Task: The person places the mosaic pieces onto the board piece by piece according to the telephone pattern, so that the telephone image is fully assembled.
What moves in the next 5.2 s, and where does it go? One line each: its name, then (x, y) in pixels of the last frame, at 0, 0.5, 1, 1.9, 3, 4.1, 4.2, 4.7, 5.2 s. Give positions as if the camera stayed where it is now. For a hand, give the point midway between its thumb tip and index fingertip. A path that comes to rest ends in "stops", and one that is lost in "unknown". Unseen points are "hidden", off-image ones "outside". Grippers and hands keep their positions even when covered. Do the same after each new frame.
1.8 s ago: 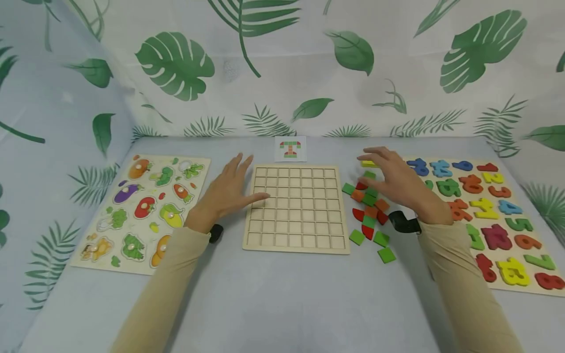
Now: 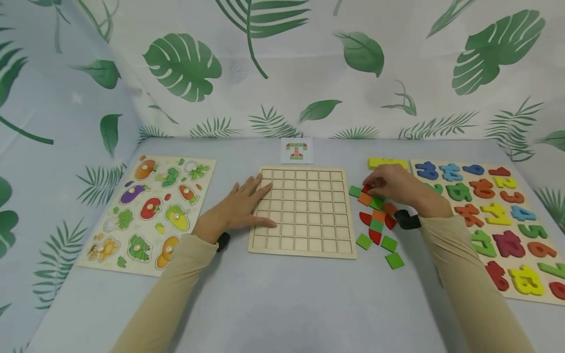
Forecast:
red quarter-circle mosaic piece: (368, 189) (367, 189) (368, 188) (367, 185) (337, 182) (329, 183) (328, 183) stops
right hand: (375, 191) (375, 191) (374, 190) (371, 189) (343, 186) (337, 183) (336, 182) stops

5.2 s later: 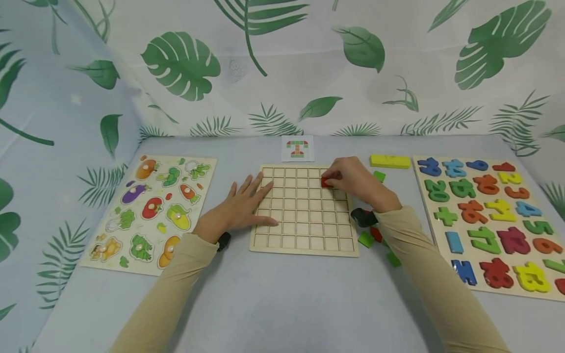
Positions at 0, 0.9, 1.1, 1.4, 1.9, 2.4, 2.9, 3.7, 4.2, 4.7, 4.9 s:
green square mosaic piece: hidden (384, 192) (384, 192) (384, 192) (384, 192) (384, 192) (383, 193) (382, 190) (379, 186) (349, 173) (330, 176)
right hand: (333, 180) (334, 180) (333, 181) (338, 182) (383, 179) (388, 191) (388, 191) (389, 191) (387, 188) (357, 173) (340, 177)

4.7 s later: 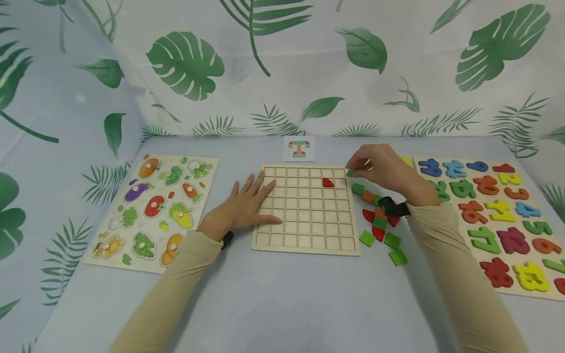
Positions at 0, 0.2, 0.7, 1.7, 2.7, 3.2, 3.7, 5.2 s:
green square mosaic piece: (350, 173) (332, 175) (315, 182) stops
right hand: (359, 173) (342, 176) (323, 181) (322, 180) (322, 181) (321, 180) (357, 163) (367, 188)

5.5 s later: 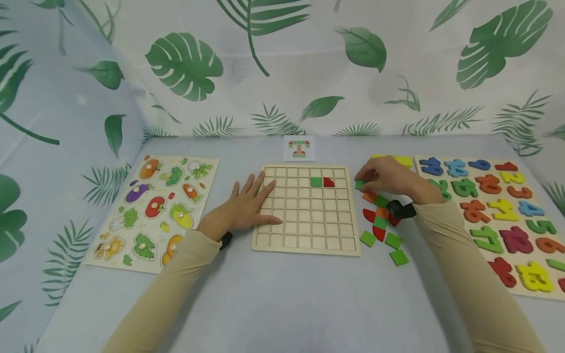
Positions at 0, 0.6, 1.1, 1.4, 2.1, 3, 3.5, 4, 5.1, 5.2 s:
green square mosaic piece: (359, 184) (360, 184) (353, 178) (331, 175) (303, 178) stops
right hand: (368, 187) (368, 185) (361, 180) (341, 175) (312, 176) (312, 179) stops

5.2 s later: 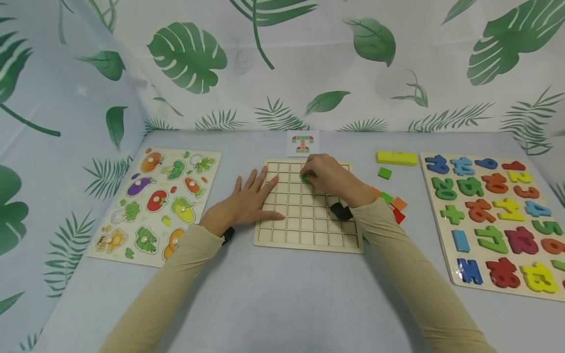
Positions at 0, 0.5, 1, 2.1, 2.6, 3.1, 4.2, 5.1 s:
green square mosaic piece: (384, 220) (384, 220) (384, 220) (384, 220) (384, 220) (384, 220) (369, 213) (370, 213)
red quarter-circle mosaic piece: (373, 212) (373, 212) (373, 212) (373, 212) (373, 212) (373, 212) (362, 203) (361, 201)
right hand: (313, 178) (322, 180) (361, 186) (394, 200) (393, 200) (392, 211) (377, 217) (375, 217)

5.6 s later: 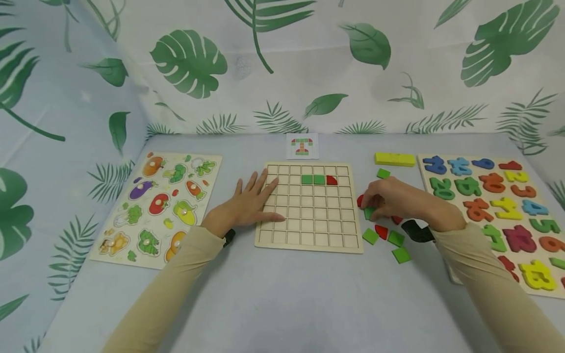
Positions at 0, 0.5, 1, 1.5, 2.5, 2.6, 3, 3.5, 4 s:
green square mosaic piece: (369, 213) (365, 208) (323, 184) (299, 174) (294, 179) stops
right hand: (376, 216) (374, 209) (333, 186) (307, 173) (302, 178) (302, 177) (301, 177) (301, 179) (303, 182)

